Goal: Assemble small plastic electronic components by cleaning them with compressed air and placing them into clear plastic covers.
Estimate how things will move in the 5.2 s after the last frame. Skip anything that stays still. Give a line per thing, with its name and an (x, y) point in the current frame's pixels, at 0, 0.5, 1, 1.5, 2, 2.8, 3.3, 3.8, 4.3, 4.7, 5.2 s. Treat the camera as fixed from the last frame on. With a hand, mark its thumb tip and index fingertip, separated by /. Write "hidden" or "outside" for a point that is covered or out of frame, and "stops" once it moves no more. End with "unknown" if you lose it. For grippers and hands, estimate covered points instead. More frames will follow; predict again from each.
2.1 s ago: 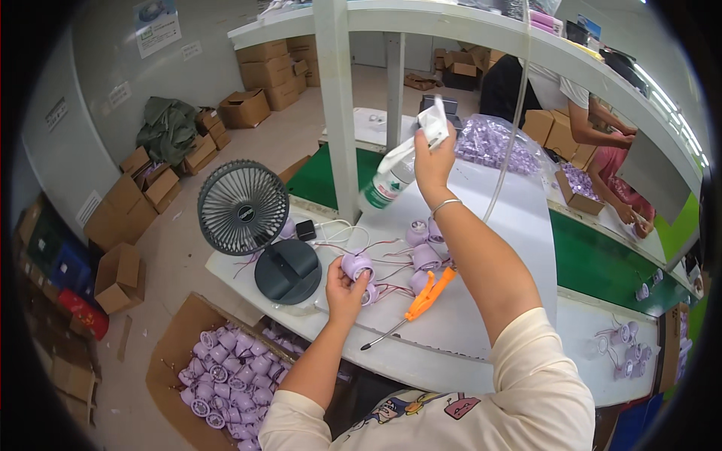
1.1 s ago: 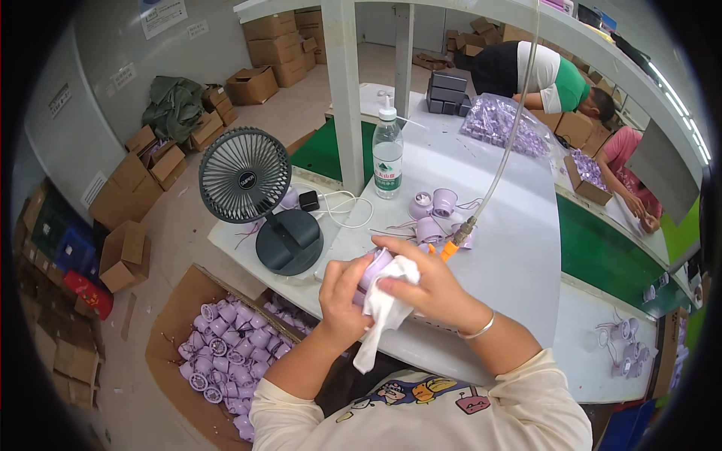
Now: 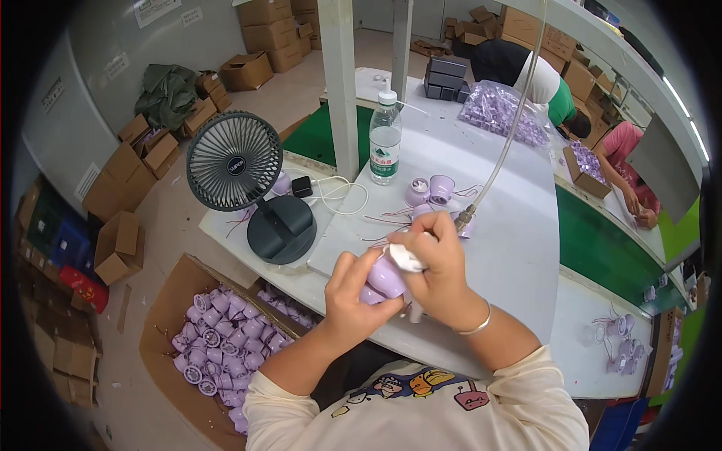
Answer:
white cloth: (406, 259) (410, 284) (444, 251) (376, 93) (368, 185) (363, 189) (385, 93) (387, 101) (376, 119) (366, 184) (367, 197)
pair of purple plastic housings: (382, 280) (381, 282) (372, 265) (337, 250) (333, 246) (329, 244) (337, 244) stops
left hand: (399, 288)/(383, 250) (402, 292)/(389, 254) (381, 279)/(371, 241) (301, 232)/(339, 223) (304, 232)/(337, 225) (308, 228)/(318, 227) (317, 227)/(323, 225) stops
right hand: (400, 274)/(389, 249) (409, 289)/(397, 273) (428, 193)/(437, 194) (379, 135)/(371, 106) (425, 257)/(410, 238) (357, 189)/(349, 179) (404, 84)/(406, 70) (395, 99)/(415, 95) (389, 91)/(397, 81) (351, 154)/(353, 142) (366, 188)/(368, 186)

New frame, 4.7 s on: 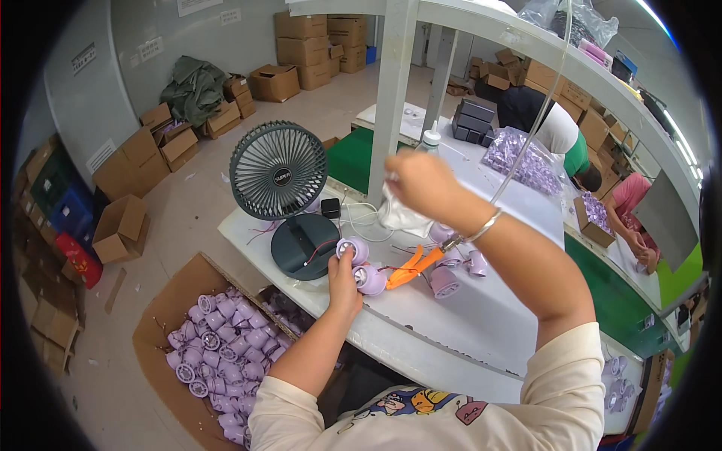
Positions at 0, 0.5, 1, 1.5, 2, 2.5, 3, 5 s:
white cloth: (402, 214) (392, 226) (416, 110) (419, 140) (427, 137) stops
orange air blow gun: (413, 268) (413, 268) (413, 268) (413, 268) (413, 268) (413, 268) (413, 268) (531, 334)
pair of purple plastic housings: (361, 266) (362, 266) (363, 265) (362, 265) (364, 265) (371, 261) (377, 273) (474, 247)
left hand: (347, 246)/(351, 248) (349, 246)/(352, 248) (350, 246)/(353, 247) (350, 245)/(353, 246) (351, 245)/(355, 245) (360, 239)/(367, 237) (357, 255)/(372, 253) (475, 270)/(460, 248)
right hand: (392, 183)/(395, 172) (393, 217)/(394, 216) (449, 99)/(449, 90) (439, 139)/(446, 108) (431, 270)/(421, 253) (458, 229)/(459, 223) (456, 267)/(442, 258) (544, 329)/(548, 306)

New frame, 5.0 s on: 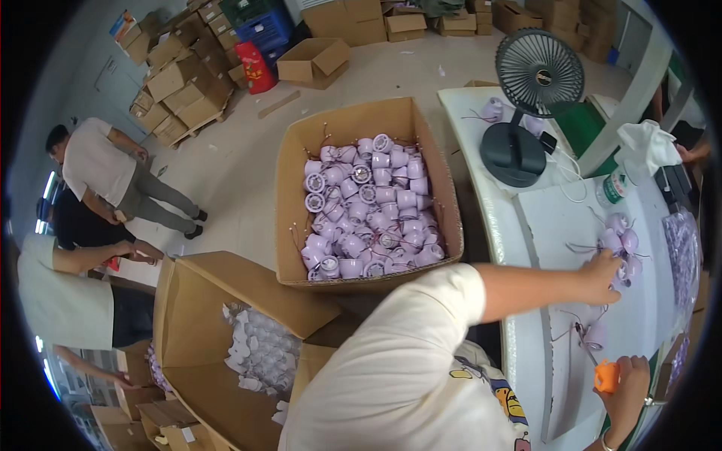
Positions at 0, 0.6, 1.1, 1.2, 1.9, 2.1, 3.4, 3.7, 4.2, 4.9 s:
orange air blow gun: (607, 377) (583, 350) (586, 353) (582, 339) (569, 297) (571, 292) (579, 376) (578, 373) (579, 371) (548, 283)
pair of purple plastic housings: hidden hidden (355, 244) (354, 245) (438, 202) (439, 209) (592, 262) stops
pair of purple plastic housings: hidden hidden hidden hidden hidden hidden hidden (356, 215) (375, 224) (432, 208)
left hand: (608, 290)/(612, 261) (339, 237)/(325, 219) (347, 265)/(355, 237) (346, 263)/(355, 235) (447, 218)/(444, 185) (430, 178)/(447, 191) (346, 206)/(349, 195) (355, 229)/(364, 212) (381, 234)/(370, 214) (420, 227)/(438, 182)
right hand: (597, 395)/(619, 377) (587, 374)/(604, 349) (590, 373)/(605, 349) (596, 356)/(605, 334) (553, 315)/(568, 308) (552, 301)/(566, 296) (579, 392)/(591, 384) (577, 392)/(593, 381) (579, 390)/(591, 378) (539, 301)/(548, 292)

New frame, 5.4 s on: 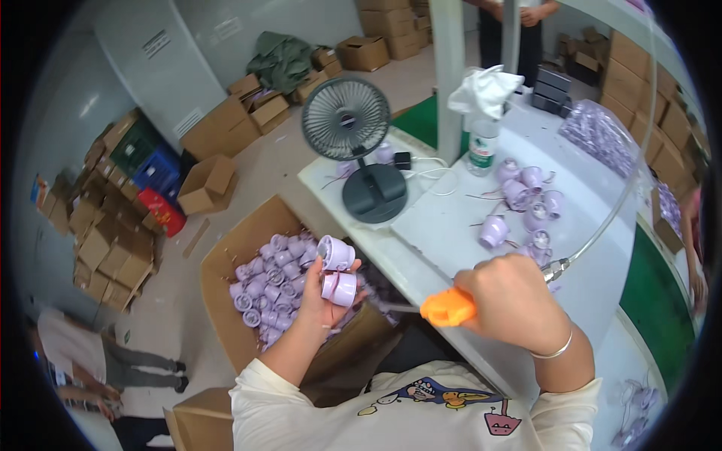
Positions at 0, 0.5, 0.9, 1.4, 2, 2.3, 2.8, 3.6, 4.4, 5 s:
orange air blow gun: (449, 308) (531, 347) (543, 335) (541, 326) (544, 325) (544, 324) (542, 324) (524, 332) (488, 324) (561, 353)
pair of purple plastic housings: (337, 271) (506, 215) (486, 220) (486, 220) (486, 220) (486, 220) (486, 220) (486, 220) (486, 220) hidden
pair of purple plastic housings: hidden hidden hidden (276, 344) (273, 345) (278, 350) (278, 343) (280, 299) (370, 275) (499, 201)
left hand: (315, 257)/(345, 254) (503, 207)/(484, 202) (390, 254)/(377, 239) (292, 354)/(262, 344) (276, 344)/(265, 341) (280, 357)/(275, 346) (297, 376)/(287, 348) (287, 318)/(267, 275) (364, 270)/(364, 249) (505, 218)/(482, 188)
right hand: (464, 313)/(478, 298) (541, 344)/(537, 315) (550, 334)/(547, 307) (550, 326)/(543, 298) (550, 325)/(546, 295) (552, 325)/(545, 295) (551, 324)/(544, 294) (526, 324)/(528, 294) (493, 332)/(514, 312) (561, 355)/(564, 333)

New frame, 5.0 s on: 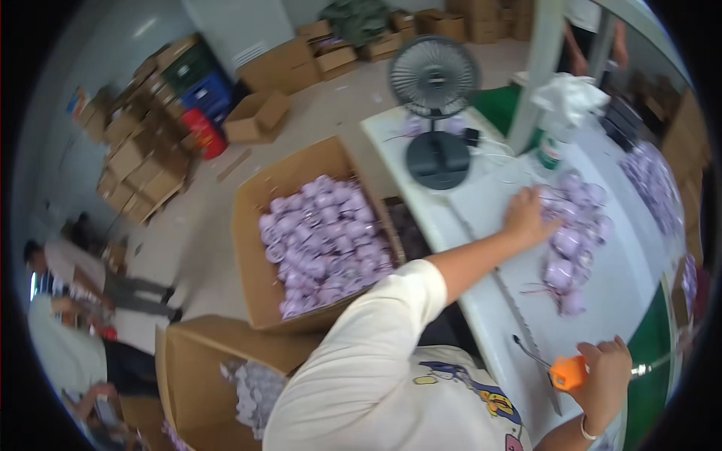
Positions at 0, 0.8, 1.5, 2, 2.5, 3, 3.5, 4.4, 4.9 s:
orange air blow gun: (569, 373) (558, 343) (559, 344) (555, 346) (555, 346) (550, 343) (498, 293) (547, 371) (559, 367)
pair of purple plastic housings: (552, 206) (521, 211) (521, 211) (521, 211) (521, 211) (521, 211) (521, 211) hidden hidden
pair of purple plastic housings: hidden hidden (305, 268) (308, 266) (304, 258) (319, 240) (373, 226) (559, 195) (529, 190)
left hand: (553, 224)/(539, 188) (308, 301)/(297, 276) (326, 276)/(299, 263) (323, 269)/(307, 252) (316, 266)/(305, 253) (321, 251)/(315, 224) (376, 232)/(368, 197) (566, 208)/(559, 178) (395, 186)/(395, 175)
right hand: (568, 376)/(578, 355) (557, 358)/(567, 314) (559, 354)/(569, 314) (556, 350)/(566, 317) (556, 349)/(565, 319) (551, 342)/(560, 307) (500, 298)/(522, 280) (556, 375)/(566, 360) (564, 368)/(575, 341)

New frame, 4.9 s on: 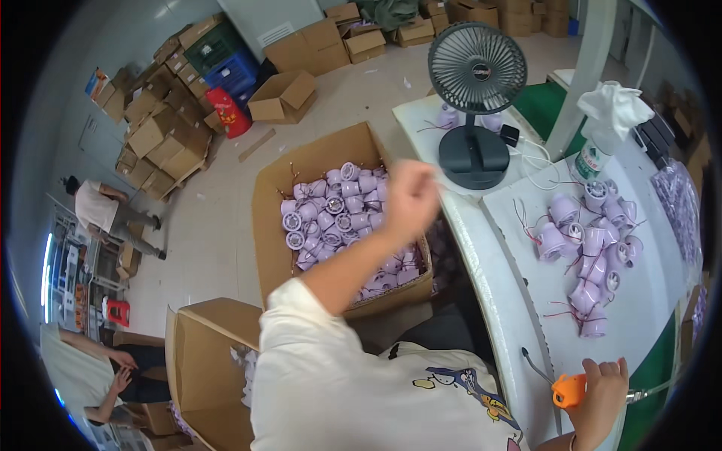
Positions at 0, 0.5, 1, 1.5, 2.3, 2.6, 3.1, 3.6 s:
orange air blow gun: (569, 391) (572, 394) (570, 393) (570, 392) (573, 389) (572, 391) (505, 312) (556, 370)
pair of purple plastic housings: hidden hidden hidden (355, 217) (350, 250) (359, 238) (383, 227) (452, 248)
left hand: (433, 181)/(434, 170) (362, 220)/(353, 218) (371, 218)/(363, 214) (364, 225)/(352, 215) (359, 261)/(346, 246) (363, 254)/(354, 231) (387, 233)/(385, 210) (446, 227)/(464, 233)
right hand: (573, 393)/(589, 368) (572, 396)/(591, 369) (573, 397)/(589, 369) (573, 393)/(588, 367) (576, 390)/(592, 361) (575, 393)/(592, 364) (512, 320)/(534, 305) (562, 371)/(573, 357)

